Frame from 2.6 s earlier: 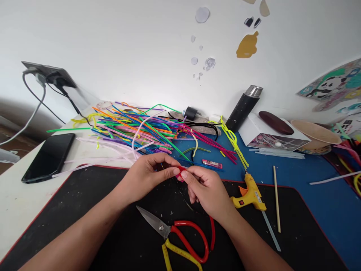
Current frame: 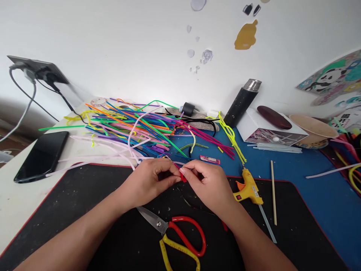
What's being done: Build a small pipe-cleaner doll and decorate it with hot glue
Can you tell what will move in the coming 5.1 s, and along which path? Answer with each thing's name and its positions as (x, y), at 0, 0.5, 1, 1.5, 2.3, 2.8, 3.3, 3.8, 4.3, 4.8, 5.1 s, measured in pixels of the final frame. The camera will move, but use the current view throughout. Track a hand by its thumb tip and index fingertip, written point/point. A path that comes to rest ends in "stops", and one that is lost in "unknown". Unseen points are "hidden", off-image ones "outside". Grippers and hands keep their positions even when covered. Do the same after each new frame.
red and magenta pipe-cleaner doll: (182, 175) (182, 169) (177, 164) (177, 164) (182, 171) (179, 166) (180, 168) stops
left hand: (179, 176)/(180, 180) (180, 170)/(177, 172) (175, 162)/(173, 165) (173, 162)/(172, 165) (182, 170)/(176, 171) (177, 164)/(172, 167) (180, 162)/(177, 168) (176, 158)/(173, 166) (179, 165)/(176, 170) (177, 166)/(176, 171) (180, 163)/(176, 170)
right hand: (184, 168)/(181, 174) (178, 165)/(181, 179) (175, 167)/(173, 177) (176, 168)/(173, 170) (184, 163)/(180, 169) (176, 167)/(173, 177) (182, 162)/(179, 177) (183, 163)/(182, 177) (179, 166)/(175, 178) stops

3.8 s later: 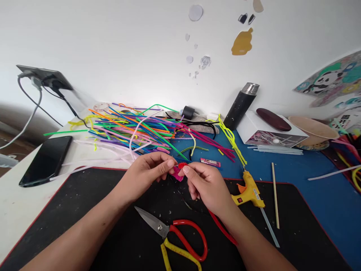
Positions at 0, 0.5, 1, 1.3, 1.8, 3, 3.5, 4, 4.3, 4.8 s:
left hand: (177, 160)/(174, 169) (180, 168)/(176, 173) (178, 169)/(176, 174) (180, 166)/(177, 173) (181, 170)/(179, 173) (184, 178)/(178, 180) (179, 167)/(175, 170) (173, 168)/(173, 170) (176, 171)/(176, 175) (181, 171)/(176, 174)
right hand: (183, 166)/(183, 180) (180, 169)/(176, 180) (182, 166)/(176, 180) (181, 166)/(176, 180) (178, 170)/(175, 182) (182, 168)/(181, 177) (175, 176)/(182, 193) (182, 171)/(177, 176) (184, 169)/(180, 175) (182, 167)/(184, 184)

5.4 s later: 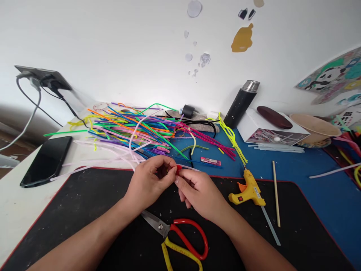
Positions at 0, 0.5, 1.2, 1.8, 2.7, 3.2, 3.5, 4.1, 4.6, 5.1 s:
left hand: (174, 168)/(174, 170) (174, 168)/(174, 169) (182, 166)/(176, 171) (182, 167)/(175, 171) (176, 170)/(176, 171) (173, 167)/(174, 169) (173, 168)/(176, 170) (180, 176)/(179, 178) (175, 167)/(175, 170) (176, 170)/(179, 172)
right hand: (175, 177)/(180, 192) (181, 171)/(178, 178) (183, 163)/(184, 180) (180, 163)/(178, 185) (173, 179)/(179, 196) (175, 184)/(179, 193) (179, 176)/(182, 189) (186, 166)/(186, 180) (176, 178)/(183, 195) (180, 174)/(185, 188)

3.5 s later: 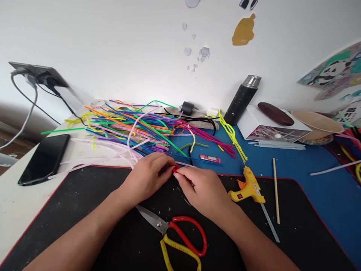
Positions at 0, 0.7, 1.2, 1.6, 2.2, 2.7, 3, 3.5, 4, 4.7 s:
red and magenta pipe-cleaner doll: (176, 169) (182, 172) (177, 167) (178, 170) (182, 174) (184, 174) (180, 171) (179, 169) stops
left hand: (172, 166)/(174, 168) (179, 174)/(178, 176) (173, 165)/(174, 167) (175, 167)/(177, 170) (178, 173)/(180, 178) (180, 173)/(180, 176) (179, 168)/(176, 170) (177, 164)/(174, 167) (178, 165)/(173, 165) (176, 165)/(174, 162)
right hand: (178, 174)/(181, 186) (185, 164)/(184, 177) (175, 176)/(181, 193) (179, 171)/(183, 185) (183, 167)/(189, 181) (182, 165)/(188, 183) (177, 171)/(181, 187) (183, 162)/(181, 169) (180, 167)/(182, 169) (179, 165)/(181, 171)

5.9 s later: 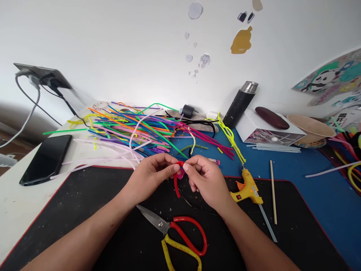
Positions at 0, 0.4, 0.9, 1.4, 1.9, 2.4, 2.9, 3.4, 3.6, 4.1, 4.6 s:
left hand: (184, 165)/(179, 169) (180, 162)/(175, 168) (184, 166)/(177, 174) (180, 163)/(176, 169) (179, 162)/(177, 167) (176, 162)/(176, 164) (179, 162)/(175, 166) (180, 167)/(177, 171) (185, 171)/(181, 171) (189, 176)/(183, 178) (181, 170)/(176, 168)
right hand: (183, 163)/(184, 171) (183, 162)/(181, 167) (183, 165)/(183, 169) (183, 164)/(182, 167) (175, 173)/(177, 178) (180, 172)/(181, 177) (178, 173)/(178, 177) (181, 168)/(182, 172) (183, 164)/(185, 170) (183, 165)/(184, 171) (181, 165)/(183, 173)

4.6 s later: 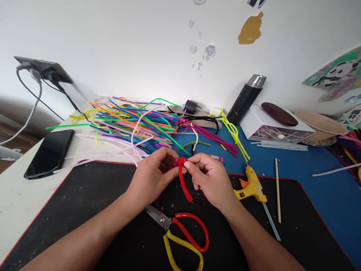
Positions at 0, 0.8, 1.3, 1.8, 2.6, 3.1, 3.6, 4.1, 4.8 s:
left hand: (184, 167)/(178, 164) (184, 160)/(173, 169) (183, 155)/(175, 165) (180, 156)/(176, 160) (186, 163)/(182, 162) (185, 163)/(179, 164) (181, 157)/(174, 160) (184, 160)/(177, 162) (186, 163)/(181, 165)
right hand: (184, 162)/(186, 170) (180, 168)/(181, 176) (180, 169)/(182, 176) (182, 166)/(184, 172) (184, 163)/(185, 171) (182, 164)/(182, 170) (180, 166)/(180, 173) (187, 163)/(184, 169) (185, 159)/(184, 170)

